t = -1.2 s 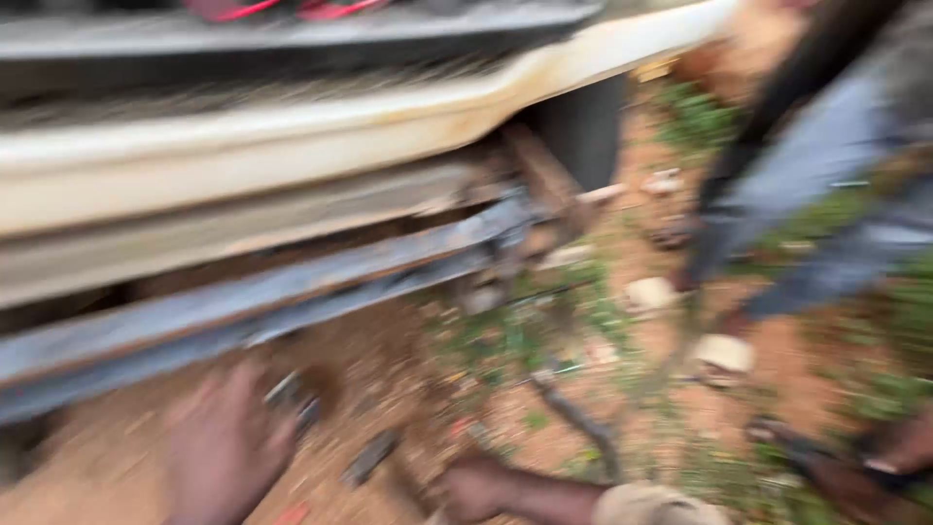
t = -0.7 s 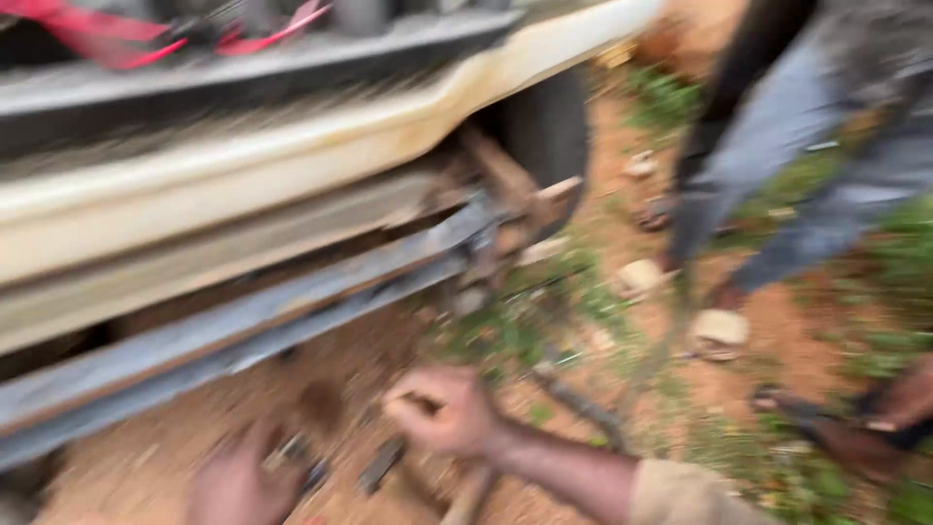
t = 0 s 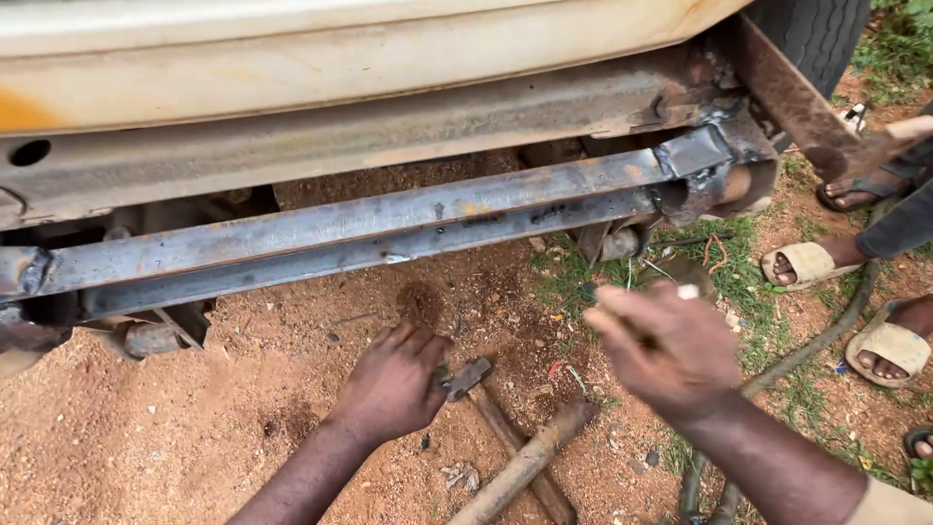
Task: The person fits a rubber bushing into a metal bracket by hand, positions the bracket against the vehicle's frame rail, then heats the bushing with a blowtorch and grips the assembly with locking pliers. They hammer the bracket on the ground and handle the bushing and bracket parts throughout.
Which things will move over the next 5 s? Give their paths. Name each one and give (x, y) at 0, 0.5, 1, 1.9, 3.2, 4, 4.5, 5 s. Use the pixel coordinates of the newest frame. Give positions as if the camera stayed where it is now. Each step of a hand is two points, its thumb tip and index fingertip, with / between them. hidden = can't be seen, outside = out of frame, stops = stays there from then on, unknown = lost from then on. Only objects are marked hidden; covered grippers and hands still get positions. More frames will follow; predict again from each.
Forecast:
long rusty metal pipe: (522, 467) (522, 467) (522, 467) (441, 507) (446, 468) (439, 480) (431, 494) (434, 509)
small metal bracket with bushing: (442, 379) (414, 447) (387, 512) (425, 447) stops
left hand: (434, 383)/(443, 347) (331, 461)/(327, 435) (371, 499)/(363, 476) (386, 485)/(381, 482) outside outside outside (333, 499)/(334, 480)
right hand: (589, 319)/(603, 298) (485, 334)/(490, 323) (473, 431)/(474, 431) (517, 486)/(510, 472) (527, 458)/(521, 442) (527, 464)/(519, 451) (530, 433)/(513, 412) (538, 448)/(538, 423)

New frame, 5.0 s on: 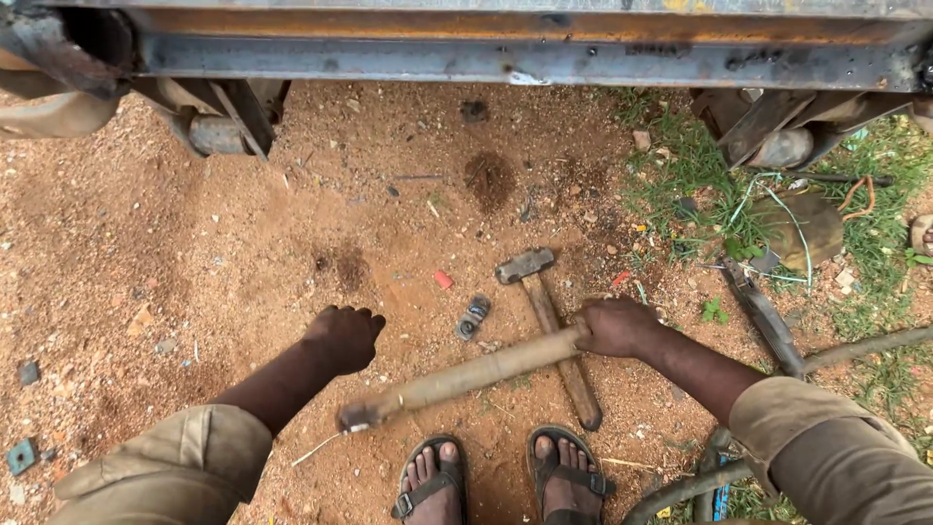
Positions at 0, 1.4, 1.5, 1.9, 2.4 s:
long rusty metal pipe: (466, 378) (545, 385) (559, 385) (588, 396) (588, 396)
small metal bracket with bushing: (472, 316) (474, 311) (481, 305) (504, 286) (503, 205)
left hand: (369, 346)/(372, 330) (465, 323)/(442, 329) (471, 316)/(449, 311) (480, 300)/(477, 280) (488, 219)/(476, 191)
right hand: (578, 352)/(582, 330) (551, 354)/(559, 353) (554, 354)/(560, 352) (562, 346)/(566, 343) (554, 301)/(554, 295)

